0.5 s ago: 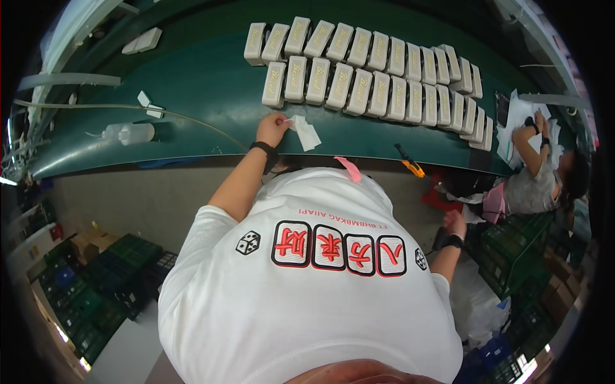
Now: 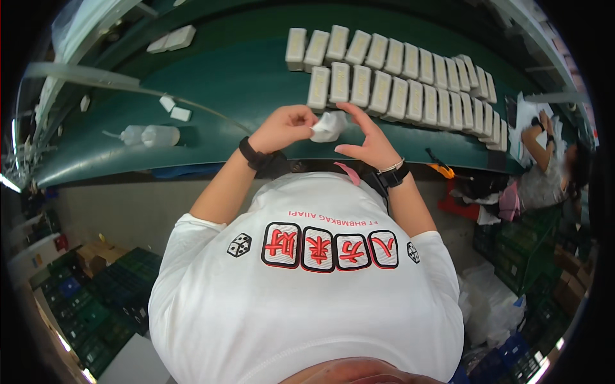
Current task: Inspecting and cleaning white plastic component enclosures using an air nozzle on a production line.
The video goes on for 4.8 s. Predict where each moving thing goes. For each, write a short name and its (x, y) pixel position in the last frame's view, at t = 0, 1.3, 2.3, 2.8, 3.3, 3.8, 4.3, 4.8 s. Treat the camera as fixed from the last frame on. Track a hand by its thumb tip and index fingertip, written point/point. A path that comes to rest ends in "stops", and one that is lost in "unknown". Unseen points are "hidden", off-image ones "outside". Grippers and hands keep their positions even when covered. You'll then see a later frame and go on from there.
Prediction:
white wiping cloth: (329, 126) (384, 153) (386, 168) (384, 165) (372, 174) (423, 140) (363, 81) (385, 85)
white plastic enclosure: (180, 37) (180, 37) (208, 26) (174, 75) stops
white plastic enclosure: (158, 44) (158, 44) (158, 44) (158, 44) (210, 8) (213, 9) (496, 54) hidden
left hand: (312, 129)/(308, 127) (226, 96)/(222, 99) (209, 46)/(219, 43) (190, 94)/(197, 90) (214, 30)/(227, 31) (204, 30)/(212, 31) (274, 87)/(274, 71) (329, 93)/(338, 76)
right hand: (343, 139)/(346, 115) (400, 140)/(393, 139) (399, 154)/(391, 155) (394, 151)/(388, 153) (387, 165)/(381, 164) (437, 142)/(435, 134) (383, 64)/(371, 62) (398, 74)/(393, 60)

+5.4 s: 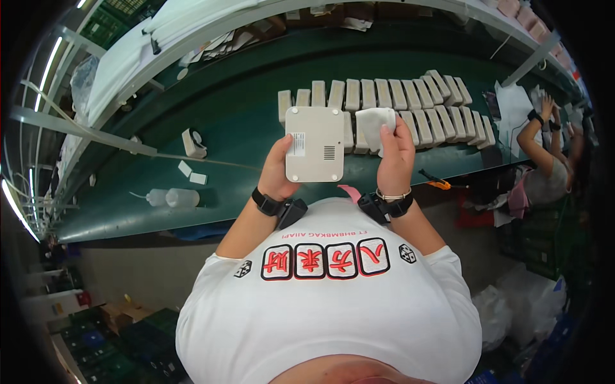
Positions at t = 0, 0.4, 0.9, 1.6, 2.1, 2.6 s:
white wiping cloth: (374, 127) (303, 162) (295, 155) (351, 141) (296, 160) (290, 174)
white plastic enclosure: (314, 144) (294, 150) (302, 160) (271, 160) (272, 186) (312, 167)
left hand: (290, 137)/(315, 130) (273, 145)/(296, 134) (265, 147)/(300, 141) (281, 184)/(263, 144) (288, 201)/(279, 163) (290, 196)/(283, 162)
right hand: (385, 128)/(381, 111) (315, 219)/(310, 161) (316, 210)/(306, 159) (356, 161)/(347, 147) (308, 198)/(299, 175) (312, 204)/(303, 180)

